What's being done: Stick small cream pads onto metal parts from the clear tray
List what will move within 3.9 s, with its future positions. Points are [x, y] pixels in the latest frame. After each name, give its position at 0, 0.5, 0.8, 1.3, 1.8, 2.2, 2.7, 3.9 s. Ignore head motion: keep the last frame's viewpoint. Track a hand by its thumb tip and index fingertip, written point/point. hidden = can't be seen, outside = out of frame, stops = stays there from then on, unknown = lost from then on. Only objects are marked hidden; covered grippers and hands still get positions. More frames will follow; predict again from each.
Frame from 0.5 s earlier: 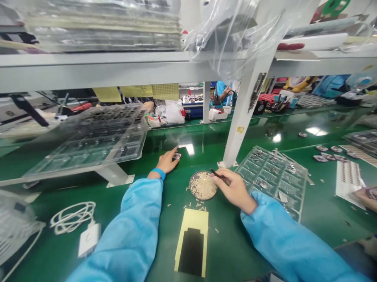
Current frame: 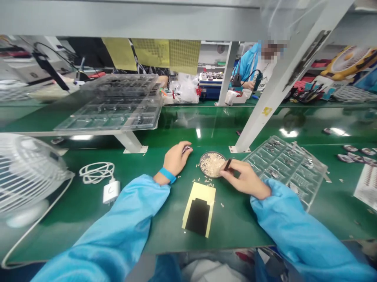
black tweezers: [227, 165] [227, 170] [216, 183] [221, 180] [221, 182] [220, 182] [225, 178] [312, 172]
small purple-and-white housing: [186, 149] [198, 187] [198, 189] [199, 188] [198, 186] [198, 186] [199, 184] [196, 180]
left hand: [191, 150]/[190, 144] [205, 186]/[203, 181] [204, 186]/[202, 184] [204, 183]/[202, 182] [203, 182]/[200, 180] [203, 182]/[200, 180] [202, 179]/[201, 176] [206, 181]/[198, 170]
right hand: [222, 173]/[223, 174] [219, 177]/[220, 177] [212, 190]/[211, 186] [217, 183]/[217, 180] [216, 187]/[215, 182] [215, 187]/[214, 182] [217, 183]/[216, 179] [298, 172]/[300, 179]

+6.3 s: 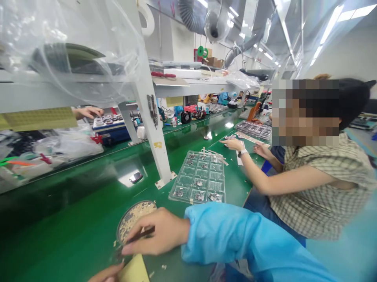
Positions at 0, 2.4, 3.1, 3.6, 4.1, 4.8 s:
black tweezers: [139, 236] [139, 221] [142, 219] [147, 218] [139, 244] [140, 241]
small purple-and-white housing: hidden hidden hidden outside [110, 276] [115, 274]
small metal circuit part: [118, 255] [122, 244] [123, 236] [123, 246] [107, 279] [110, 276]
right hand: [120, 259]/[125, 241] [124, 256]/[127, 237] [126, 253]/[131, 238] [129, 235]/[138, 237] [116, 271]/[127, 274] [120, 266]/[135, 268]

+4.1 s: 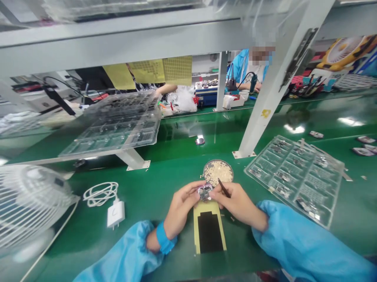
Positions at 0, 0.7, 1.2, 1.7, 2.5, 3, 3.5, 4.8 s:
black tweezers: [223, 188] [223, 186] [222, 185] [219, 185] [222, 180] [218, 190] [219, 193] [231, 173]
small purple-and-white housing: [204, 192] [205, 193] [206, 192] [209, 190] [207, 193] [205, 193] [202, 194] [185, 151]
small metal circuit part: [206, 193] [206, 193] [206, 192] [209, 188] [206, 192] [204, 191] [203, 192] [185, 150]
left hand: [201, 193]/[205, 183] [208, 198]/[206, 185] [210, 199]/[206, 184] [209, 195]/[208, 185] [207, 195]/[208, 188] [206, 195]/[208, 187] [204, 195]/[208, 184] [183, 145]/[180, 136]
right hand: [209, 193]/[211, 199] [210, 191]/[216, 200] [210, 192]/[211, 186] [205, 193]/[209, 194] [212, 186]/[214, 182] [214, 192]/[211, 188] [213, 195]/[209, 191] [226, 173]/[225, 176]

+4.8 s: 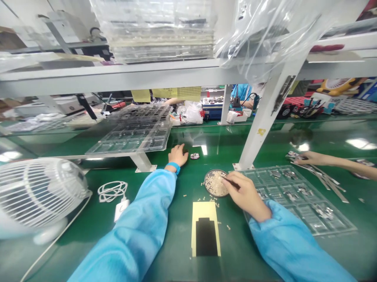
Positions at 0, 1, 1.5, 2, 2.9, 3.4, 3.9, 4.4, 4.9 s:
black tweezers: [230, 182] [220, 199] [225, 195] [231, 191] [231, 196] [224, 201] [226, 200] [225, 200] [227, 194]
small purple-and-white housing: hidden [200, 197] [199, 196] [202, 206] [198, 209] [200, 210] [199, 210] [200, 208] [200, 205]
left hand: [189, 153]/[187, 145] [206, 201]/[204, 194] [205, 198]/[206, 190] [205, 212]/[209, 202] [208, 207]/[210, 208] [204, 213]/[208, 206] [203, 214]/[209, 205] [204, 212]/[208, 204] [204, 205]/[206, 199]
right hand: [225, 182]/[225, 184] [214, 203]/[214, 202] [220, 199]/[220, 199] [225, 195]/[225, 194] [225, 200]/[223, 198] [219, 206]/[215, 204] [220, 205]/[217, 202] [219, 208]/[216, 203] [219, 201]/[219, 201]

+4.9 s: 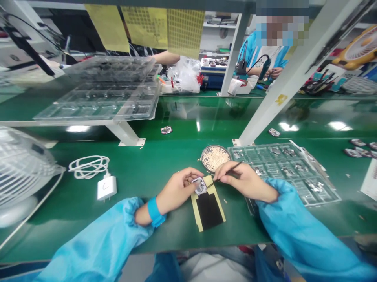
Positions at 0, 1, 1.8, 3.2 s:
black tweezers: [229, 171] [266, 164] [218, 170] [218, 167]
small purple-and-white housing: [200, 186] [201, 186] [202, 174] [202, 175]
small metal circuit part: hidden [266, 170] [204, 173] [203, 174]
left hand: [201, 182]/[203, 175] [202, 173]/[205, 178] [203, 185]/[203, 164] [208, 181]/[204, 166]
right hand: [219, 178]/[219, 179] [262, 173]/[265, 169] [208, 179]/[210, 181] [207, 176]/[210, 170]

